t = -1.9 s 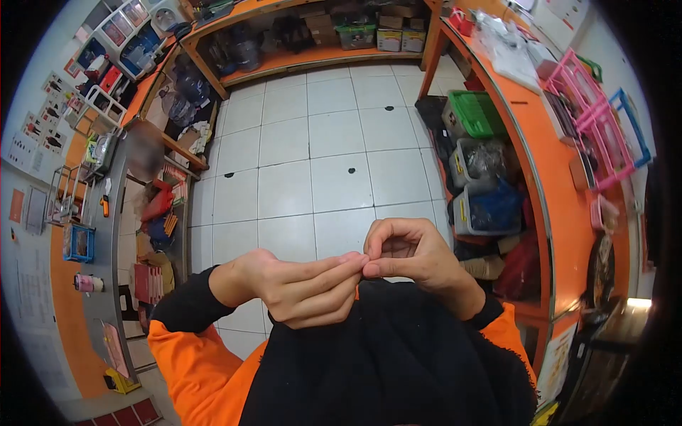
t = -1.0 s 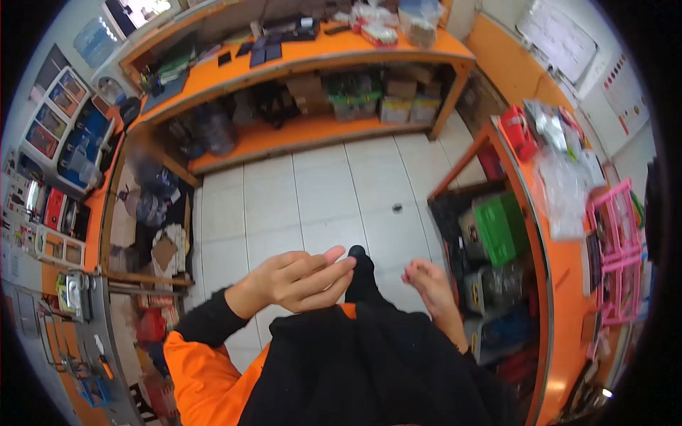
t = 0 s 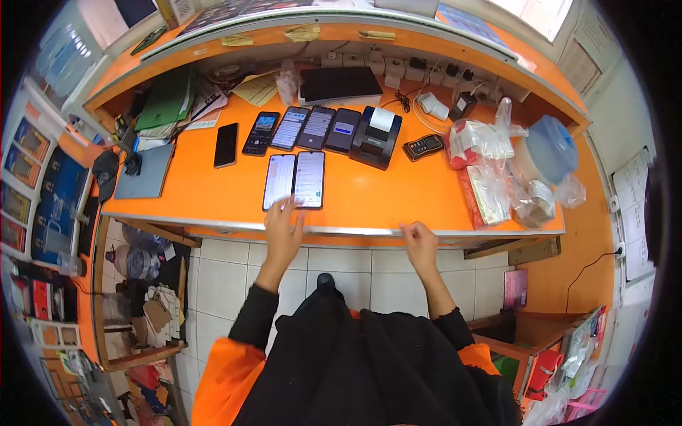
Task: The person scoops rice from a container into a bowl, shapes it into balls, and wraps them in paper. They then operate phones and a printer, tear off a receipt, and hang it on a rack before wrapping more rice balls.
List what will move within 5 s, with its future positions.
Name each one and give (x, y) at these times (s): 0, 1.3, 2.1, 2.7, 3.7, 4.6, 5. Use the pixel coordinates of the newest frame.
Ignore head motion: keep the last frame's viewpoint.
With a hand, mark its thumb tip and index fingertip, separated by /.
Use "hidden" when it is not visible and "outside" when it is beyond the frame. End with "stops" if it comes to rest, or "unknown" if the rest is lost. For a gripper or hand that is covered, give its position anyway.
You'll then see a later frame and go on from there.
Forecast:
long white printed receipt: (382, 119) (381, 108) (317, 147) outside outside hidden hidden
left hand: (302, 213)/(299, 204) (375, 137)/(368, 117) (316, 195)/(320, 188) outside outside unknown
right hand: (405, 226)/(407, 229) (385, 91)/(381, 98) (329, 164)/(311, 133) (329, 419)/(313, 419) outside unknown

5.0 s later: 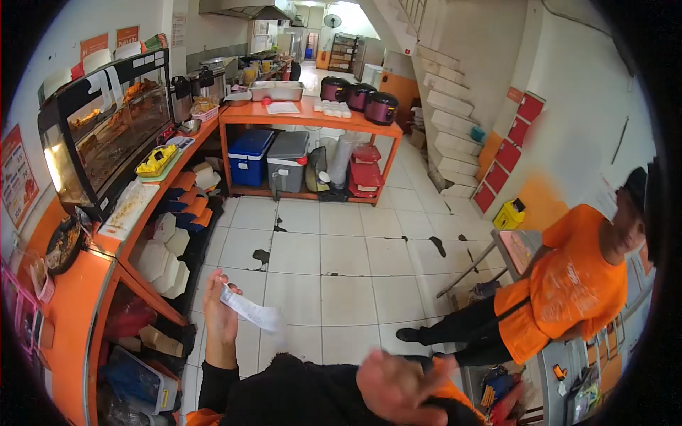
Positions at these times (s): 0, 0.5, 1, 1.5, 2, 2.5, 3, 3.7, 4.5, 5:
long white printed receipt: (250, 310) (233, 241) (198, 128) (181, 116) (177, 98) (156, 97) (140, 92) (127, 83) (124, 74) (124, 74)
left hand: (217, 278)/(220, 270) (206, 230)/(207, 225) (193, 120)/(201, 117) (179, 108)/(184, 105) (169, 90)/(168, 86) (148, 89)/(147, 86) (135, 79)/(133, 76) (123, 61)/(121, 58) (124, 58)/(120, 56) (145, 56)/(149, 62)
right hand: (450, 406)/(435, 347) (326, 170)/(309, 163) (236, 147)/(236, 124) (195, 129)/(200, 115) (186, 111)/(186, 112) (165, 108)/(165, 109) (147, 107)/(147, 108) (141, 109)/(138, 103) (146, 108)/(143, 105) (155, 109)/(153, 108)

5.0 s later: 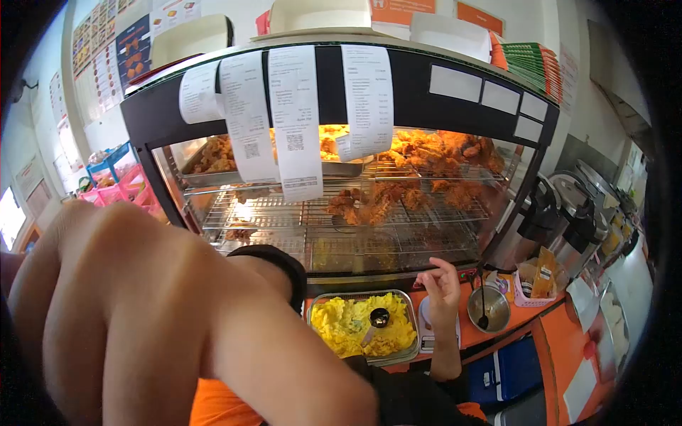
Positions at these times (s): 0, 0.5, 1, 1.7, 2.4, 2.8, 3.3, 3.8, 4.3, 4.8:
thin bunch of white wrapping paper: (583, 302) (583, 302) (583, 302) (583, 302) (597, 361) (596, 378) (593, 391) (593, 389) hidden hidden
right hand: (427, 274)/(431, 260) (496, 349)/(501, 340) outside outside (607, 357)/(607, 362) unknown

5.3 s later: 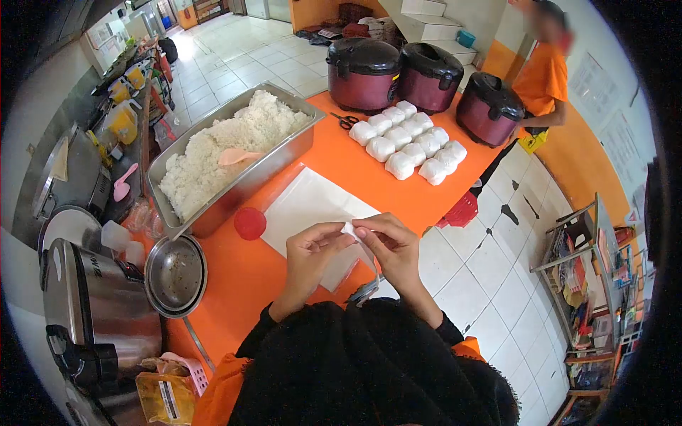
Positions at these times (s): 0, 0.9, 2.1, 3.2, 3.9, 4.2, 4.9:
thin bunch of white wrapping paper: (350, 243) (260, 216) (286, 229) (283, 233) (212, 251) (181, 279) (240, 284)
translucent white wrapping sheet: hidden (352, 197) (357, 181) stops
translucent white wrapping sheet: hidden hidden hidden hidden (313, 212) (314, 226) (315, 234)
left hand: (346, 239)/(345, 225) (207, 224)/(208, 217) (275, 215)/(272, 202) (282, 236)/(272, 211) (161, 269)/(162, 260) (164, 309)/(159, 302) (272, 275)/(278, 277)
right hand: (360, 235)/(356, 222) (393, 209)/(395, 208) (287, 226)/(284, 195) (291, 263)/(281, 200) (355, 193)/(349, 196) (355, 217)/(360, 209) (314, 266)/(304, 250)

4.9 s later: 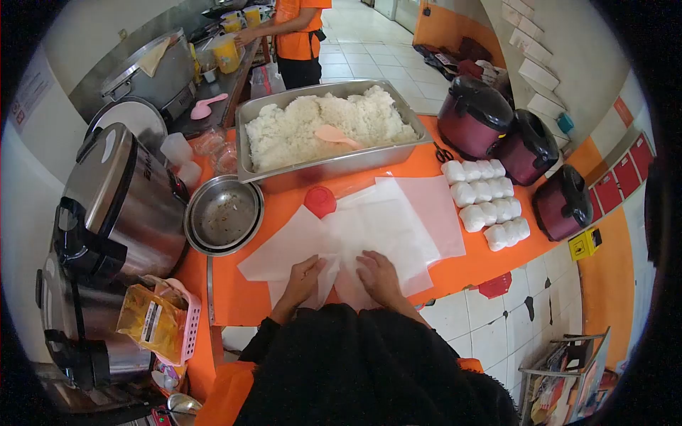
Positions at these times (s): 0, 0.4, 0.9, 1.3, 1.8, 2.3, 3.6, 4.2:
small red plastic bowl: (320, 201) (320, 201) (320, 201) (320, 201) (320, 201) (314, 195) (323, 156) (285, 136)
peach plastic rice paddle: (337, 136) (337, 136) (337, 136) (337, 136) (337, 136) (337, 136) (337, 136) (350, 115)
thin bunch of white wrapping paper: (290, 256) (283, 249) (207, 231) (134, 221) (209, 201) (209, 211) stops
left hand: (323, 262)/(327, 265) (292, 254)/(300, 262) (122, 260)/(122, 245) (201, 239)/(201, 223) (232, 226)/(232, 226) (291, 245)/(292, 233) (337, 166)/(321, 150) (300, 147)/(273, 123)
right hand: (363, 271)/(362, 252) (329, 266)/(331, 241) (318, 294)/(315, 275) (320, 260)/(327, 238) (325, 206)/(325, 185) (314, 213)/(318, 176) (340, 187)/(348, 150) (361, 120)/(361, 116)

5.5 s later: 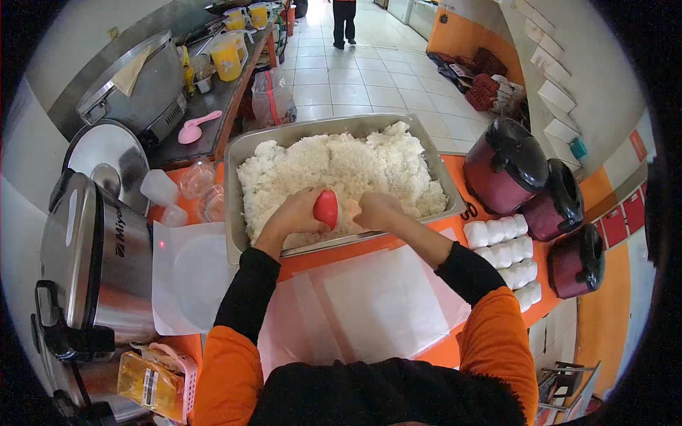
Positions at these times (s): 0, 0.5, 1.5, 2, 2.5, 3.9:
small red plastic bowl: (325, 209) (298, 194) (303, 201) (305, 206) (291, 198) (445, 283)
peach plastic rice paddle: (353, 212) (357, 171) (320, 186) (318, 179) (326, 190) (463, 268)
left hand: (325, 230)/(327, 190) (315, 207)/(280, 176) (320, 221)/(285, 183) (322, 224)/(291, 184) (309, 212)/(269, 179) (325, 213)/(314, 193)
right hand: (358, 218)/(367, 214) (368, 186)/(376, 169) (332, 194)/(326, 194) (333, 187)/(326, 181) (335, 204)/(327, 189) (439, 293)/(462, 272)

